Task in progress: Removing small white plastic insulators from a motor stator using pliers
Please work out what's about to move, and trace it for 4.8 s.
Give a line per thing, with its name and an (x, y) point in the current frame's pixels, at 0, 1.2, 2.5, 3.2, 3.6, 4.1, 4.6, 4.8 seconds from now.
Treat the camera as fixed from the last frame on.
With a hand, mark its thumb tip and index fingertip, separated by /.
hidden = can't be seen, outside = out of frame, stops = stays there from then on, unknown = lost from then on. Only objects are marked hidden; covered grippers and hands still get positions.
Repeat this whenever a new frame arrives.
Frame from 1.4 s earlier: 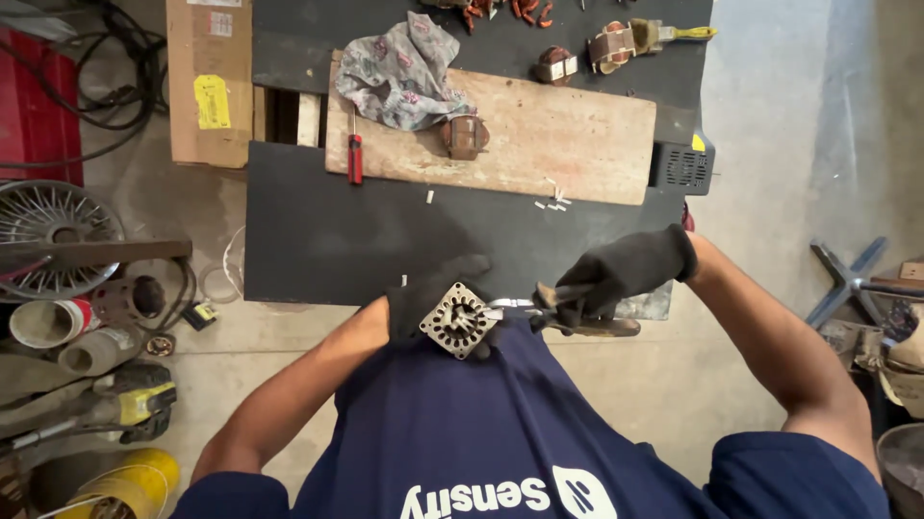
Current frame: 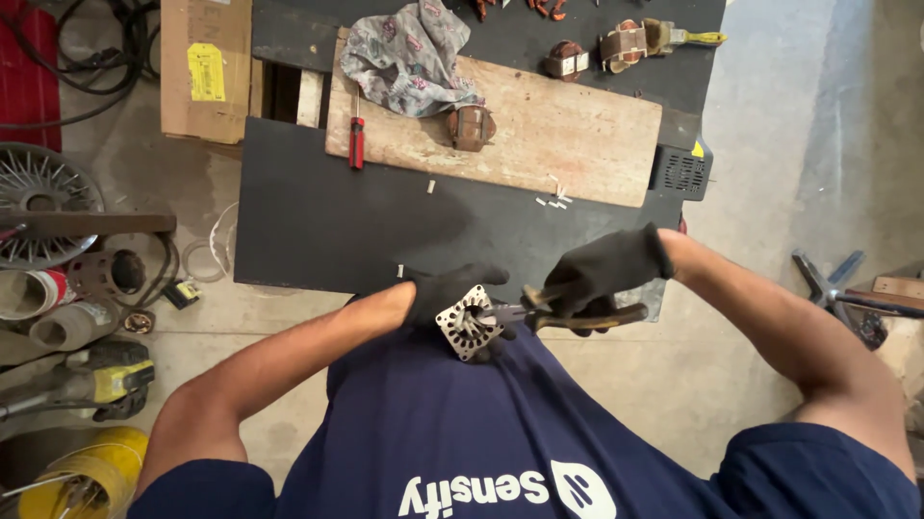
square metal motor stator: (469, 321) (466, 318) (452, 248) (448, 241) (451, 231) (455, 226) (450, 232) (451, 221)
pliers with black and yellow handles: (546, 313) (552, 307) (528, 226) (515, 230) stops
left hand: (510, 279)/(509, 329) (522, 265)/(518, 281) (441, 203)/(473, 220) (444, 207)/(468, 216) (457, 199)/(458, 202) (465, 185)/(453, 187) (474, 243)/(470, 221) (461, 215)/(456, 197)
right hand: (563, 310)/(572, 312) (585, 306)/(574, 310) (533, 253)/(538, 228) (483, 232)/(490, 222) (438, 226)/(450, 211) (457, 227)/(463, 209) (450, 230)/(454, 209) (477, 210)/(480, 203)

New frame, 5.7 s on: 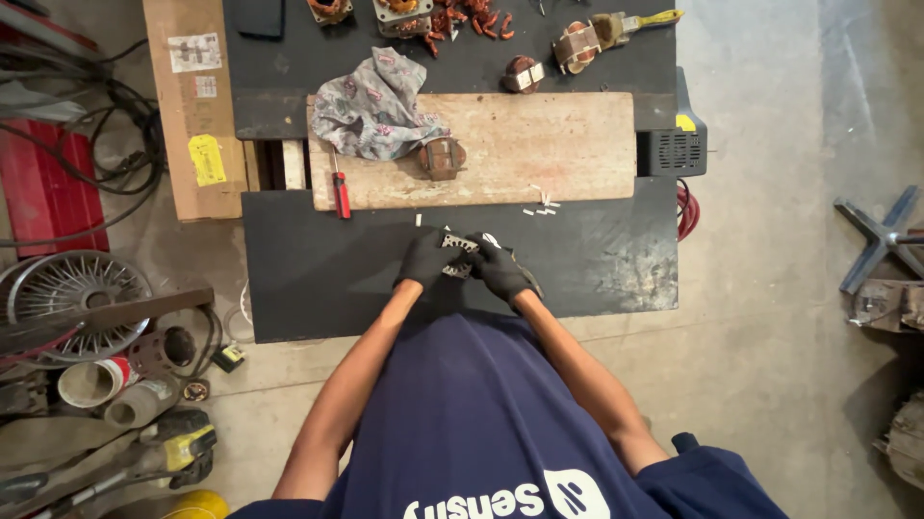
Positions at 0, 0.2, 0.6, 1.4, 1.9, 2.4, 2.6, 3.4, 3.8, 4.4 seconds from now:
square metal motor stator: (458, 255) (456, 253) (458, 250) (422, 243) (416, 258) (430, 267) (431, 301) (455, 337) (454, 343) (468, 321)
pliers with black and yellow handles: (507, 257) (507, 257) (507, 257) (507, 257) (506, 261) (526, 250) (532, 260) (519, 272) (517, 281) (536, 261)
left hand: (467, 251)/(458, 245) (452, 241)/(448, 242) (464, 247)/(453, 234) (406, 211)/(432, 217) (380, 223)/(434, 217) (400, 221)/(455, 230) (408, 212)/(462, 230) (442, 241)/(479, 290) (458, 261)/(480, 328) (458, 259)/(513, 298)
right hand: (464, 255)/(461, 240) (458, 253)/(463, 239) (462, 252)/(466, 240) (448, 275)/(455, 275) (495, 274)/(516, 253) (521, 269)/(528, 261) (546, 298)/(538, 289) (541, 245)/(528, 256) (541, 250)/(544, 254) (556, 256)/(558, 246)

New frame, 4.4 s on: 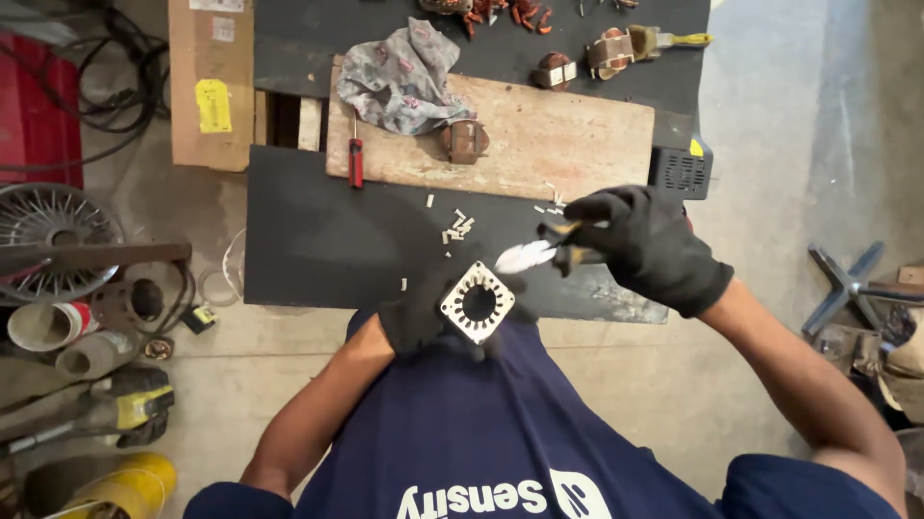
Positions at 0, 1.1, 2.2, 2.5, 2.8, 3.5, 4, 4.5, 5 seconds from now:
square metal motor stator: (478, 303) (453, 248) (456, 232) (457, 251) (458, 249) (460, 240) (414, 222) (437, 231) (440, 211)
pliers with black and yellow handles: (559, 248) (498, 294) (528, 269) (555, 265) (518, 294) (513, 289) (522, 291) (505, 263) (493, 265)
left hand: (476, 239)/(525, 284) (434, 212)/(471, 205) (484, 266)/(427, 174) (472, 280)/(437, 213) (471, 278)/(431, 191) (461, 260)/(444, 189) (429, 240)/(384, 169) (429, 216)/(413, 195) (430, 217)/(416, 207)
right hand: (576, 246)/(578, 236) (515, 331)/(498, 316) (526, 311)/(516, 297) (567, 312)/(543, 291) (532, 328)/(501, 313) (524, 321)/(504, 309) (539, 318)/(529, 311) (502, 278)/(501, 282) (494, 299)/(479, 288)

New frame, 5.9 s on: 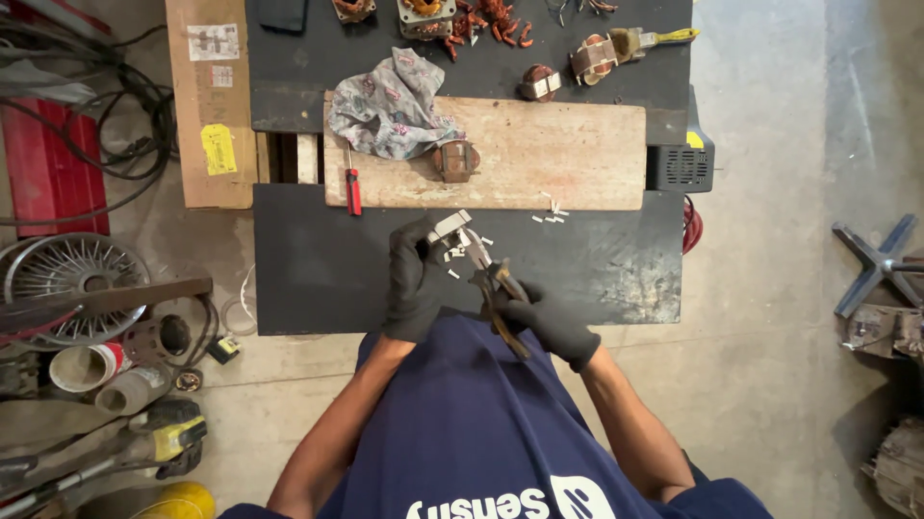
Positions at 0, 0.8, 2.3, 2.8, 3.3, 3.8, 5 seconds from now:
square metal motor stator: (448, 234) (445, 236) (434, 240) (424, 220) (441, 223) (438, 245) (463, 268)
pliers with black and yellow handles: (497, 283) (486, 289) (543, 249) (538, 249) (547, 245) (546, 296) (524, 337)
left hand: (437, 242)/(424, 226) (416, 225)/(422, 209) (409, 236)/(435, 201) (396, 180)/(448, 174) (395, 200)/(449, 185) (410, 205)/(444, 191) (460, 253)/(496, 244)
right hand: (495, 310)/(492, 288) (486, 313)/(481, 310) (533, 304)/(531, 274) (525, 297)/(518, 264) (528, 290)/(527, 264) (535, 341)/(515, 315) (537, 383)/(518, 358)

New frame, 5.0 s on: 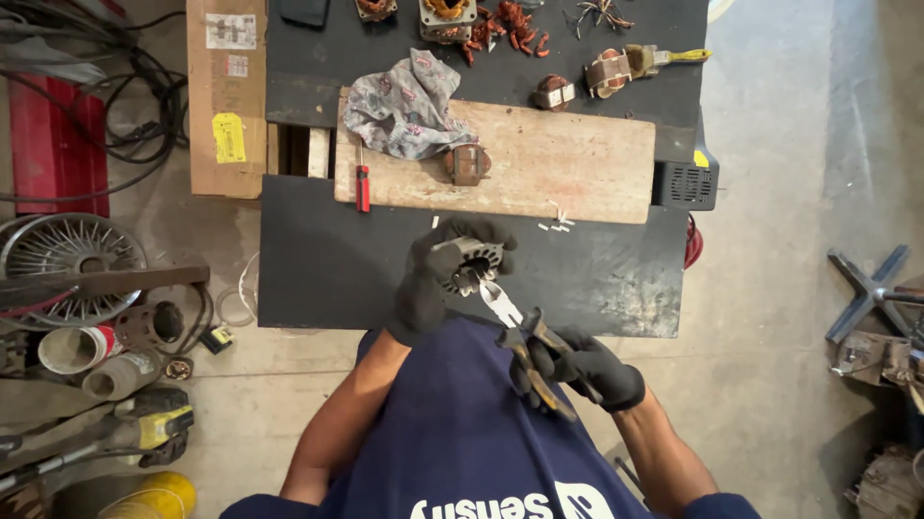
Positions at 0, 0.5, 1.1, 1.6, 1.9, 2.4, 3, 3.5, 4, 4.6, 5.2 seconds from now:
pliers with black and yellow handles: (524, 339) (521, 334) (520, 323) (519, 331) (520, 323) (522, 321) (531, 328) (526, 327) (521, 313) (524, 324) (511, 312)
left hand: (468, 251)/(504, 244) (475, 242)/(511, 240) (478, 259)/(497, 237) (452, 225)/(480, 205) (449, 219)/(476, 207) (478, 264)/(501, 243) (446, 223)/(475, 211) (461, 223)/(490, 223) (500, 237)/(507, 227) (471, 239)/(497, 231) (486, 243)/(506, 234)
right hand: (535, 386)/(517, 360) (537, 370)/(512, 344) (542, 355)/(514, 333) (529, 371)/(513, 356) (528, 371)/(512, 343) (542, 358)/(520, 334) (559, 365)/(533, 351) (534, 361)/(523, 351) (554, 344)/(533, 332) (541, 361)/(520, 343) (536, 339)/(520, 329)

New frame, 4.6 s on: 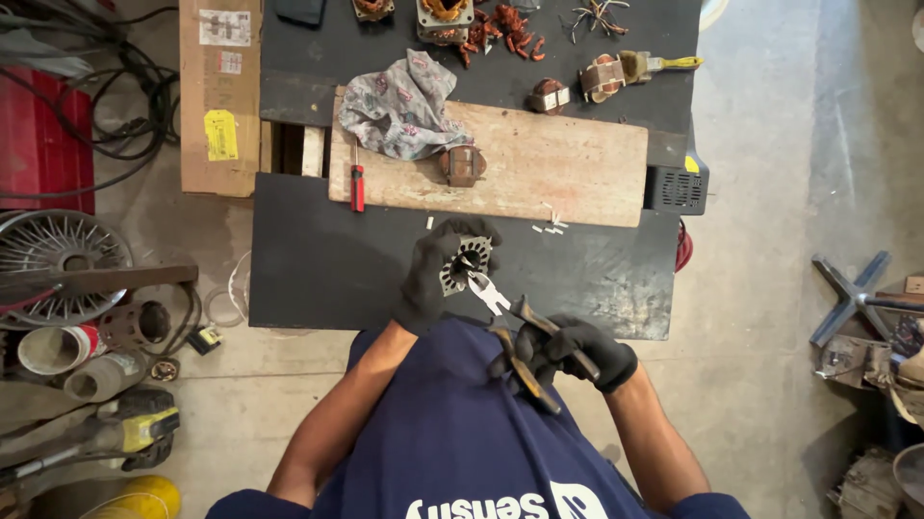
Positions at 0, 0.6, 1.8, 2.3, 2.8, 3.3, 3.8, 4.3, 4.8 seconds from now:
square metal motor stator: (465, 264) (478, 265) (450, 269) (452, 277) (465, 274) (451, 246) (454, 247) (481, 262) (450, 243)
pliers with black and yellow handles: (518, 326) (506, 314) (504, 347) (502, 345) (500, 332) (500, 327) (498, 319) (505, 307) (528, 286)
left hand: (468, 240)/(493, 233) (481, 244)/(501, 236) (429, 245)/(458, 228) (444, 247)/(466, 236) (467, 260)/(484, 242) (437, 216)/(462, 205) (422, 215)/(446, 210) (484, 236)/(508, 233) (428, 218)/(459, 202)
right hand: (536, 362)/(514, 345) (530, 341)/(514, 331) (538, 380)/(500, 366) (508, 381)/(488, 357) (503, 365)/(492, 351) (537, 367)/(495, 350) (498, 351)/(481, 340) (519, 327)/(500, 321) (535, 306)/(522, 298)

